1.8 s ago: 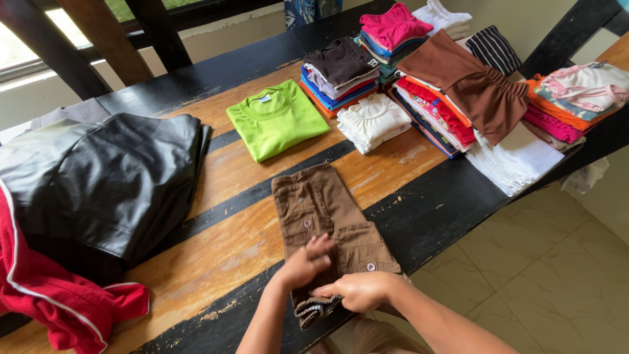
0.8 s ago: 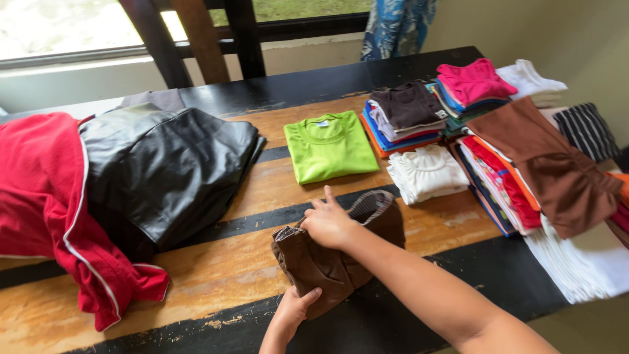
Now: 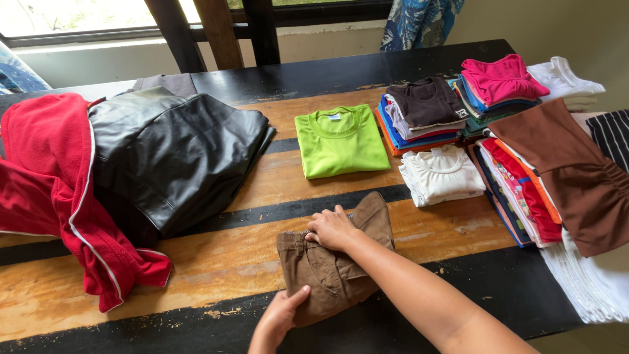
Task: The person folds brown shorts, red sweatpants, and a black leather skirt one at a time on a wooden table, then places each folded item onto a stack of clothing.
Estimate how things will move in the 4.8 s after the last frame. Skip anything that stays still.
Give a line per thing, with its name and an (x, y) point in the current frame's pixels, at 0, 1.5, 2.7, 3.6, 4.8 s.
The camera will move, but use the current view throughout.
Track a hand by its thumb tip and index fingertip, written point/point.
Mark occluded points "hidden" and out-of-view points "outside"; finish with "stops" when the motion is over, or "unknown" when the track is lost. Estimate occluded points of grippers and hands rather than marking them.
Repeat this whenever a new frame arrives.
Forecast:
left hand: (307, 285)/(314, 292) (296, 281)/(299, 287) (289, 234)/(281, 242) (324, 250)/(318, 228) (282, 271)/(272, 267)
right hand: (307, 239)/(313, 233) (376, 260)/(386, 272) (339, 270)/(350, 245) (324, 267)/(327, 237) (410, 270)/(407, 284)

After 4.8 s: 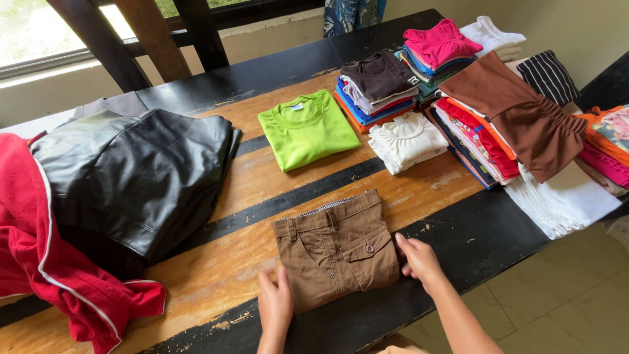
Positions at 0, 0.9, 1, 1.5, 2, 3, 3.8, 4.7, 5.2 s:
brown shorts: (335, 250) (336, 254) (339, 255) (377, 258) (449, 242) (481, 213) (475, 213) (472, 219) (472, 219)
left hand: (280, 266)/(268, 265) (303, 288)/(302, 295) (306, 288)/(303, 297) (341, 287)/(333, 270) (401, 237)/(387, 223) (449, 209)/(432, 185) (466, 228)/(458, 197) (297, 270)/(295, 265) (157, 304)/(95, 313)
right hand: (399, 237)/(399, 251) (391, 264)/(394, 261) (395, 264)/(390, 256) (419, 271)/(412, 268) (478, 267)/(473, 265) (507, 224)/(531, 207) (464, 215)/(482, 192) (343, 272)/(330, 265) (274, 290)/(264, 288)

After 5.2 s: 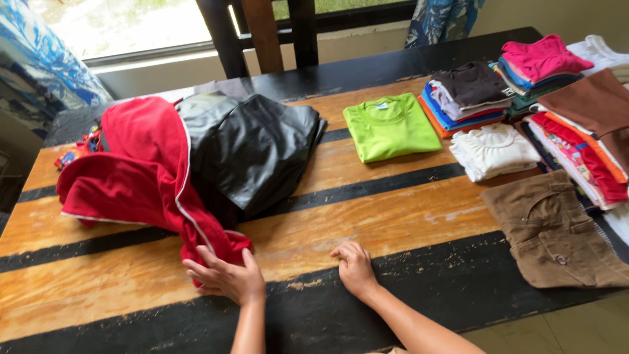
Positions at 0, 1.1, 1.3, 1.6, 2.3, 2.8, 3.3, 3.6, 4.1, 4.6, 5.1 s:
red sweatpants: (147, 177) (207, 191) (229, 198) (268, 211) (359, 227) (368, 229) (345, 226) (340, 235) (333, 248) (339, 222) (384, 231)
left hand: (247, 248)/(206, 241) (316, 249)/(308, 252) (343, 262)/(345, 251) (335, 259)/(327, 239) (367, 274)/(343, 275) (381, 225)/(366, 210) (380, 221)/(393, 185) (385, 231)/(398, 217) (366, 270)/(353, 222) (315, 192)/(314, 192) (386, 291)/(361, 280)
right hand: (345, 258)/(335, 255) (333, 243)/(322, 243) (347, 249)/(328, 253) (373, 248)/(360, 243) (454, 199)/(460, 197) (468, 210)/(467, 206) (474, 235)/(448, 227) (471, 260)/(456, 242) (451, 267)/(442, 246) (433, 191)/(442, 174) (473, 224)/(461, 220)

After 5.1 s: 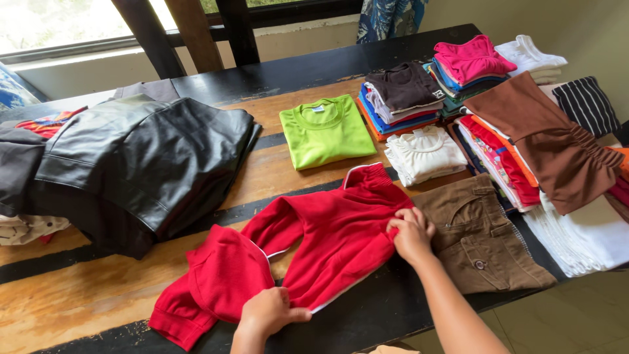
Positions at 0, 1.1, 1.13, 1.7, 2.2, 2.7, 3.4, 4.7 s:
red sweatpants: (314, 246) (303, 256) (303, 256) (301, 252) (306, 262) (298, 267) (301, 236) (319, 234)
left hand: (303, 317)/(280, 305) (253, 293)/(239, 306) (251, 292)/(235, 301) (159, 264)/(162, 259) (142, 317)/(145, 309) (258, 238)/(256, 236) (264, 198)/(265, 189) (198, 209)/(196, 194)
right hand: (401, 236)/(390, 232) (301, 240)/(317, 229) (300, 241)/(318, 231) (328, 225)/(319, 215) (327, 271)/(328, 268) (325, 209)/(319, 198) (335, 177)/(340, 160) (242, 236)/(244, 216)

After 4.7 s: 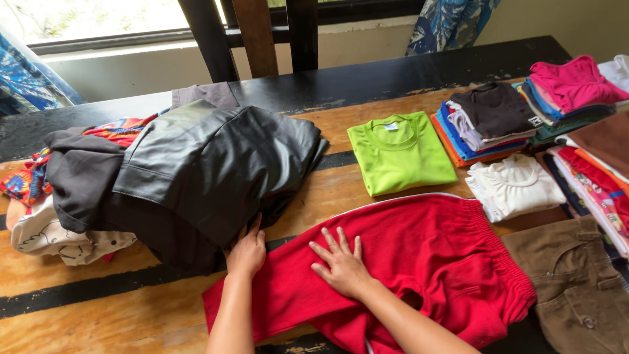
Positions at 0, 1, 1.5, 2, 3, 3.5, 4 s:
red sweatpants: (393, 270) (384, 278) (387, 285) (374, 272) (373, 278) (374, 278) (378, 291)
left hand: (262, 232)/(258, 214) (238, 273)/(229, 255) (318, 318)/(308, 314) (322, 338)/(313, 294) outside/(380, 349) outside/(364, 353) outside
right hand: (313, 268)/(311, 243) (318, 267)/(320, 238) (337, 253)/(337, 235) (352, 348)/(352, 312) (517, 328)/(507, 297) (529, 294)/(507, 288) (535, 278)/(528, 277)

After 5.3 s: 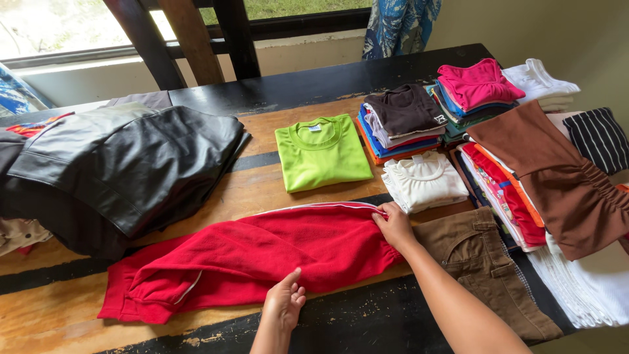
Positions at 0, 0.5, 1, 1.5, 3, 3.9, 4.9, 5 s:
red sweatpants: (270, 258) (271, 256) (271, 272) (270, 272) (248, 286) (258, 286) (266, 286) (266, 284)
left hand: (296, 268)/(293, 278) (310, 274)/(298, 274) (308, 303)/(293, 323) (298, 306)/(292, 325) (114, 278)/(132, 274) (112, 339)/(105, 332) (117, 299)/(113, 302) (118, 298)/(100, 299)
right hand: (375, 214)/(378, 211) (371, 211)/(376, 209) (371, 211)/(375, 208) (371, 212)/(372, 202) (296, 299)/(272, 287) (303, 335)/(287, 309) (267, 236)/(272, 235) (269, 234)/(273, 232)

